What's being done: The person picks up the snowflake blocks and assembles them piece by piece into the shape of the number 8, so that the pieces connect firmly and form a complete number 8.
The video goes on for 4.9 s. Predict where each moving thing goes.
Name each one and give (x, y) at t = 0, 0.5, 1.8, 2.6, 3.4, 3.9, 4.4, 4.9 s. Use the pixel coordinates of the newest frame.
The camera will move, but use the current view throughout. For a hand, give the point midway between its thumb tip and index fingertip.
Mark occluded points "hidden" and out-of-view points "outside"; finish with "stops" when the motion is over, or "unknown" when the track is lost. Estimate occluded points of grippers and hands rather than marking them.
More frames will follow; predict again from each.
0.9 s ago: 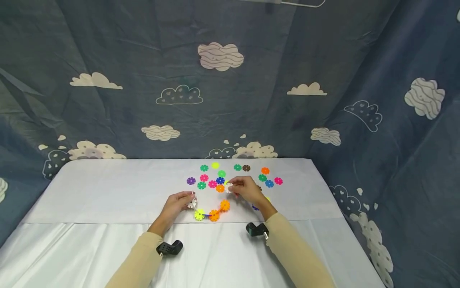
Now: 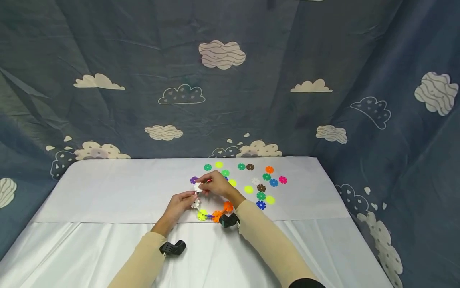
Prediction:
white snowflake block: (198, 187) (196, 190) (195, 194) (195, 195) (196, 195) (196, 196) (195, 201) (192, 203)
dark blue snowflake block: (260, 205) (260, 205) (260, 205) (256, 202) (201, 187) (197, 190) stops
right hand: (204, 184) (203, 186) (266, 205) (261, 200) (209, 187) (206, 189) (205, 191) (252, 187)

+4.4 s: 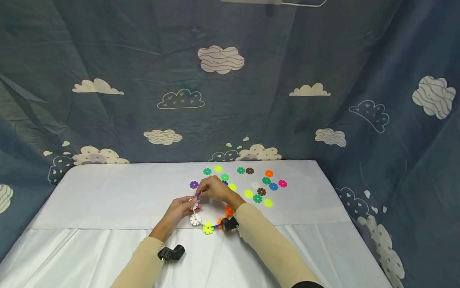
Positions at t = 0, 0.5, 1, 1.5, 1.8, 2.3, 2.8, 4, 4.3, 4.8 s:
white snowflake block: (195, 205) (192, 207) (191, 208) (192, 208) (191, 208) (190, 210) stops
dark blue snowflake block: (197, 197) (195, 197) (195, 198) (195, 199) (195, 199) (194, 202) (194, 205) stops
green snowflake block: (257, 198) (257, 198) (257, 197) (216, 192) (201, 193) (196, 197) stops
yellow snowflake block: (249, 194) (249, 194) (249, 194) (249, 194) (249, 194) (249, 194) (249, 194) (231, 189) (207, 193) (203, 195)
right hand: (204, 195) (251, 191) (263, 197) (224, 188) (208, 189) (202, 191) (204, 192) (239, 188) (216, 191) (211, 193)

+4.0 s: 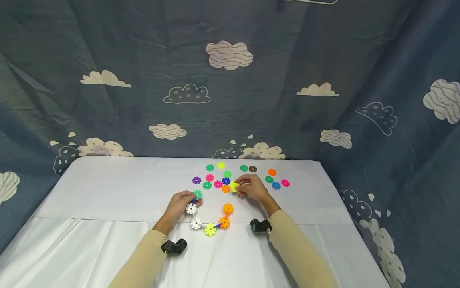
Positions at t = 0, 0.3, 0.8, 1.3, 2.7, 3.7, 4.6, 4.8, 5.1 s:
yellow snowflake block: (234, 186) (210, 189) (205, 192) (203, 192) (203, 192) (201, 196) stops
yellow snowflake block: (270, 202) (270, 202) (270, 202) (270, 202) (270, 202) (270, 202) (261, 195) (235, 192) (211, 190)
right hand: (241, 186) (218, 188) (214, 190) (212, 191) (210, 191) (221, 190) (263, 196) (240, 193) (217, 189)

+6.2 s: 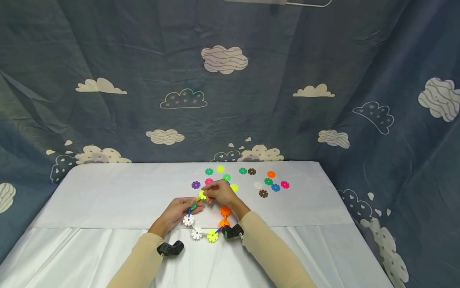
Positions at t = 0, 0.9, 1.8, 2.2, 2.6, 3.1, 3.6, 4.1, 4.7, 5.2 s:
white snowflake block: (188, 220) (193, 224) (190, 229) (190, 229) (191, 229) (191, 229) (191, 229) (191, 231) stops
dark blue snowflake block: (190, 213) (192, 217) (189, 221) (189, 221) (189, 222) (189, 221) (189, 222) (190, 223) (188, 227) (187, 227)
green snowflake block: (193, 206) (191, 209) (187, 213) (188, 213) (188, 214) (189, 213) (188, 214) (188, 215) (186, 219) (185, 219)
yellow snowflake block: (198, 201) (196, 203) (192, 205) (193, 205) (193, 205) (192, 206) (192, 206) (191, 208) (189, 211) (187, 211)
yellow snowflake block: (202, 195) (200, 197) (197, 200) (198, 200) (198, 200) (197, 200) (197, 201) (196, 202) (192, 207) (192, 207)
orange snowflake block: hidden hidden (224, 194) (209, 197) (205, 198) (204, 198) (204, 199) (203, 199) (199, 200) (199, 200)
right hand: (210, 191) (207, 192) (232, 192) (219, 195) (215, 198) (215, 197) (213, 198) (211, 198) (223, 189) (240, 187)

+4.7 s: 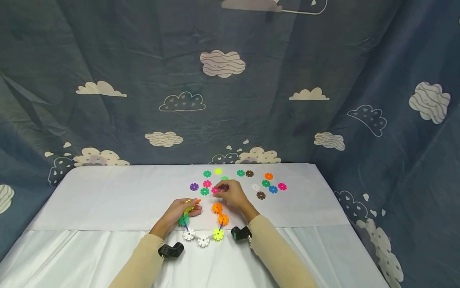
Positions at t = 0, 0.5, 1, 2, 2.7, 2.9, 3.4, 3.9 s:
yellow snowflake block: (232, 189) (232, 189) (210, 197) (200, 200) stops
right hand: (221, 191) (237, 189) (218, 192) (207, 196) (207, 196) (207, 197) (207, 196) (210, 193)

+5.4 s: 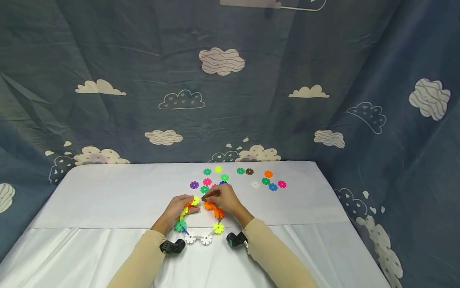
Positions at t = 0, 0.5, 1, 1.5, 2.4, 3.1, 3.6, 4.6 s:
multicolored snowflake block chain: (201, 222) (200, 221) (200, 221) (200, 221) (202, 221) (203, 222) (201, 224) (201, 209)
green snowflake block: (180, 226) (180, 227) (181, 227) (181, 227) (183, 227) (184, 228) (181, 219) (190, 191)
yellow snowflake block: (185, 210) (185, 212) (185, 212) (185, 211) (186, 212) (186, 213) (189, 208) (203, 188)
orange snowflake block: (189, 205) (189, 205) (189, 205) (188, 204) (190, 205) (190, 206) (196, 204) (210, 191)
yellow snowflake block: (195, 201) (195, 201) (194, 201) (194, 200) (196, 202) (196, 203) (203, 203) (215, 194)
brown snowflake block: (205, 198) (201, 200) (202, 199) (201, 200) (202, 201) (202, 204) (208, 207) (216, 202)
left hand: (200, 197) (201, 198) (201, 198) (200, 198) (201, 199) (203, 200) (210, 199) (216, 198)
right hand: (214, 197) (209, 199) (208, 198) (214, 204) (214, 203) (214, 206) (219, 206) (224, 206)

